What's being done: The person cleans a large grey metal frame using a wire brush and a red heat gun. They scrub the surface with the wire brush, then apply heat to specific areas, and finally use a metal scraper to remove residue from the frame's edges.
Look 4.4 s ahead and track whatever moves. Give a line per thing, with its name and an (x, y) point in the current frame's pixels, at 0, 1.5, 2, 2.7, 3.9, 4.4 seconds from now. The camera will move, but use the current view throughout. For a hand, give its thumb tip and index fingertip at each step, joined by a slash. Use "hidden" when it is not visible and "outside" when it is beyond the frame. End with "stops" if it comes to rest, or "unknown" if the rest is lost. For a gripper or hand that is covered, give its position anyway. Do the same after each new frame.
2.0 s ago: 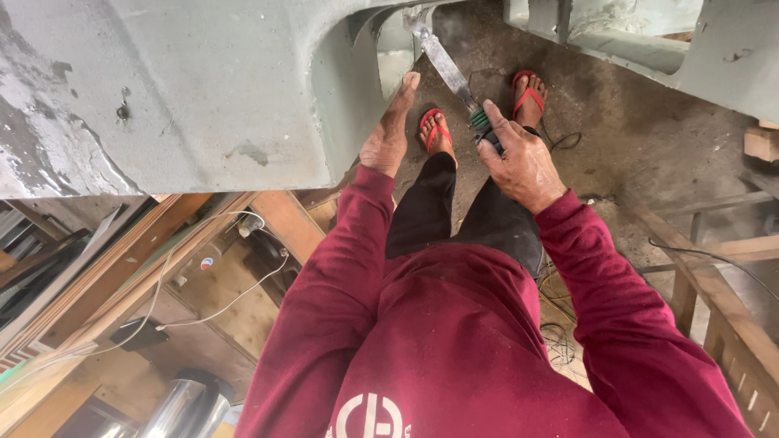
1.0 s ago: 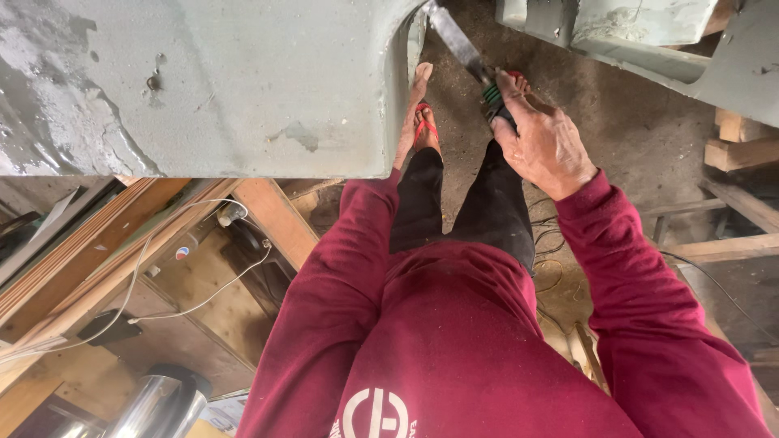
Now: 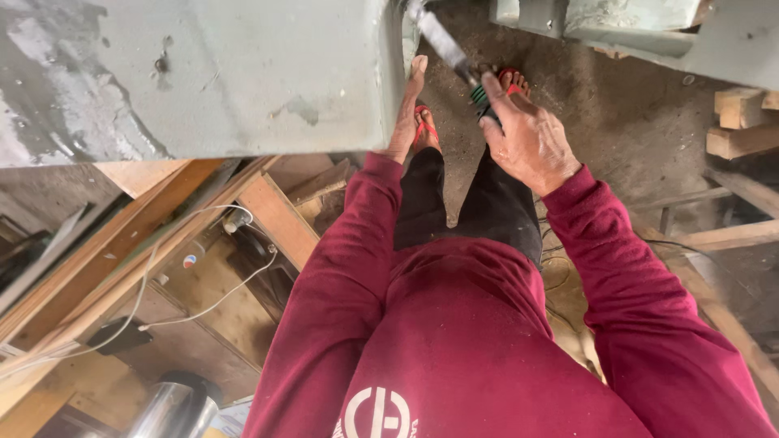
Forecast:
soldering iron with green and black handle: (467, 75) (744, 326) outside outside outside outside
left hand: (394, 85)/(413, 55) (673, 350)/(682, 340) outside outside outside outside
right hand: (484, 120)/(492, 69) (707, 368)/(732, 340) outside outside outside outside

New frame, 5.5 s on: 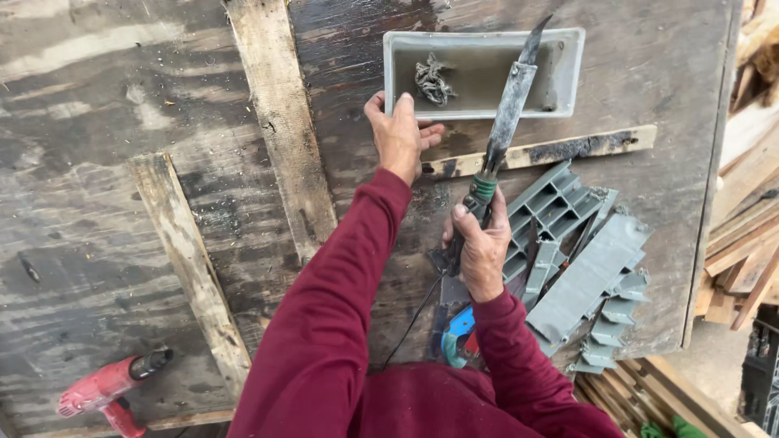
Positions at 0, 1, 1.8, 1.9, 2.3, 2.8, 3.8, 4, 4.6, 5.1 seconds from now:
soldering iron with green and black handle: (493, 161) (460, 254) outside outside outside outside outside outside outside outside
clear rectangular plastic tub: (482, 74) (428, 103) (225, 390) (204, 416) outside outside (83, 400) stops
left hand: (406, 97)/(391, 97) (359, 149)/(342, 133) (214, 421)/(206, 403) outside/(195, 430) outside outside outside outside outside outside
right hand: (457, 208)/(475, 184) (431, 315)/(446, 286) outside outside outside outside outside outside outside outside

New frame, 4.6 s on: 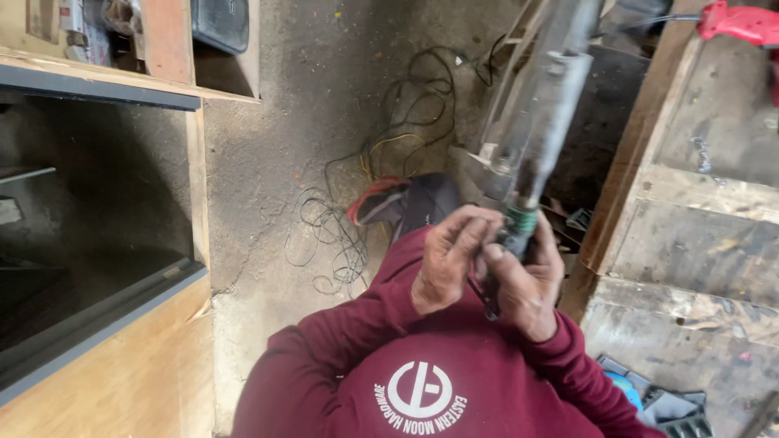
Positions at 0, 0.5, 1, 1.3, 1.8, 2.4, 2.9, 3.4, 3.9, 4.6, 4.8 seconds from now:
soldering iron with green and black handle: (531, 189) outside outside outside outside outside outside outside outside outside outside
crumpled grey rag: hidden hidden hidden hidden hidden outside (619, 5) (572, 38) (590, 64) outside outside
left hand: (475, 223)/(495, 221) (301, 16)/(319, 17) outside outside outside outside outside outside outside outside outside
right hand: (493, 250)/(517, 201) (303, 19)/outside outside outside outside outside outside outside outside outside outside

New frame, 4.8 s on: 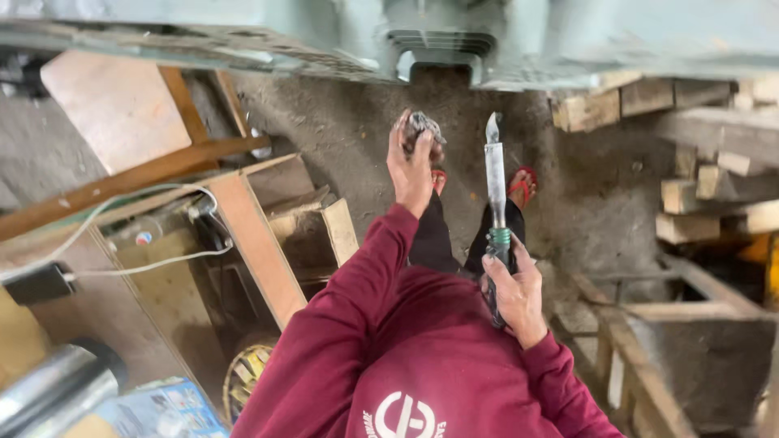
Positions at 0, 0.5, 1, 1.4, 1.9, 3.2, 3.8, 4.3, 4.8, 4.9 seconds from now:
soldering iron with green and black handle: (498, 209) (498, 146) (500, 132) (486, 133) (490, 178) outside outside outside outside outside
crumpled grey rag: (421, 128) (384, 39) (385, 41) (412, 86) (446, 143) (750, 291) (750, 291) hidden hidden hidden
left hand: (429, 135)/(420, 117) (392, 47)/(372, 15) (393, 36)/(387, 31) (392, 24)/(387, 16) (425, 139)/(426, 122) outside outside outside outside outside
right hand: (490, 258)/(499, 230) (501, 192)/(502, 167) (503, 179)/(506, 153) (488, 182)/(492, 158) (479, 226)/(487, 197) outside outside outside outside outside

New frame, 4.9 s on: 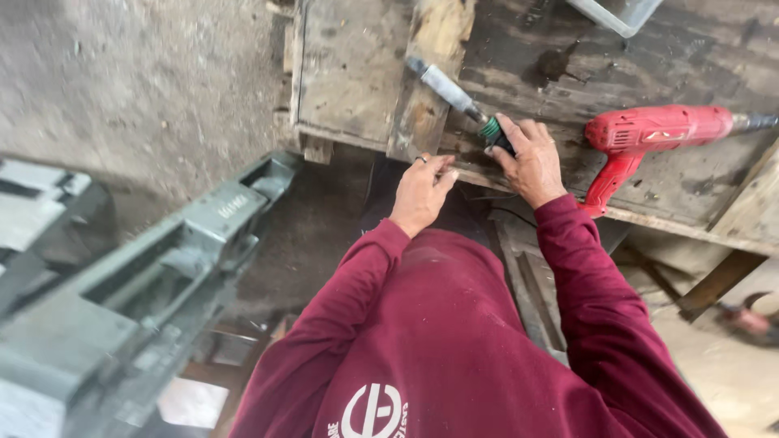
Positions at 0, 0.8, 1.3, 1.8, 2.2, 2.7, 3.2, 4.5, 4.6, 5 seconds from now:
soldering iron with green and black handle: (475, 113) (492, 162) (492, 162) (492, 162) (492, 162) hidden hidden hidden hidden hidden
large grey plastic pallet: (79, 407) (79, 407) (79, 407) (86, 425) (95, 385) (115, 311) (98, 298) outside outside (57, 391)
left hand: (455, 172)/(454, 158) (276, 303)/(263, 295) (132, 372)/(124, 338) (121, 372)/(135, 333) (140, 337)/(149, 321) (140, 339)/(127, 332) (126, 318)/(130, 294) outside outside unknown
right hand: (492, 151)/(501, 113) (287, 304)/(268, 302) (104, 391)/(117, 362) (115, 362)/(132, 346) (180, 277)/(187, 277) (235, 225)/(227, 214) (200, 207)/(207, 201) (139, 231)/(163, 231) (117, 281)/(138, 269) (142, 340)/(130, 316)

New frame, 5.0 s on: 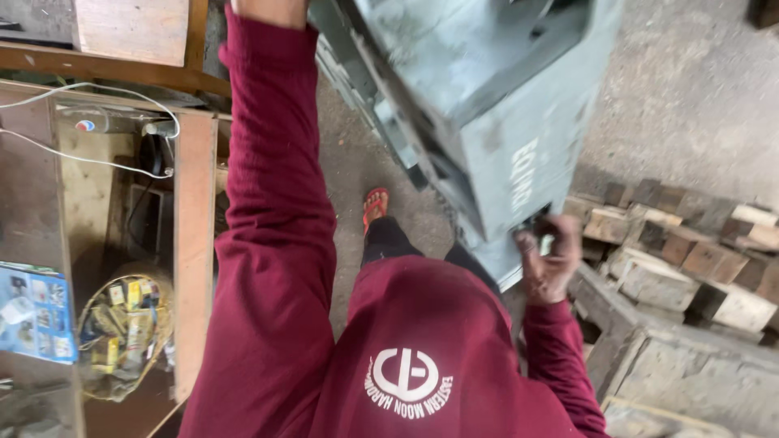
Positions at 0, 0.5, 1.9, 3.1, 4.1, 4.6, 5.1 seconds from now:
large grey plastic pallet: (475, 109) (412, 117) (350, 164) (293, 111) (390, 97) outside outside
right hand: (517, 227)/(544, 210) (462, 208)/(479, 185) (462, 241)/(487, 229) (307, 39)/outside (530, 117)/(528, 146) outside outside

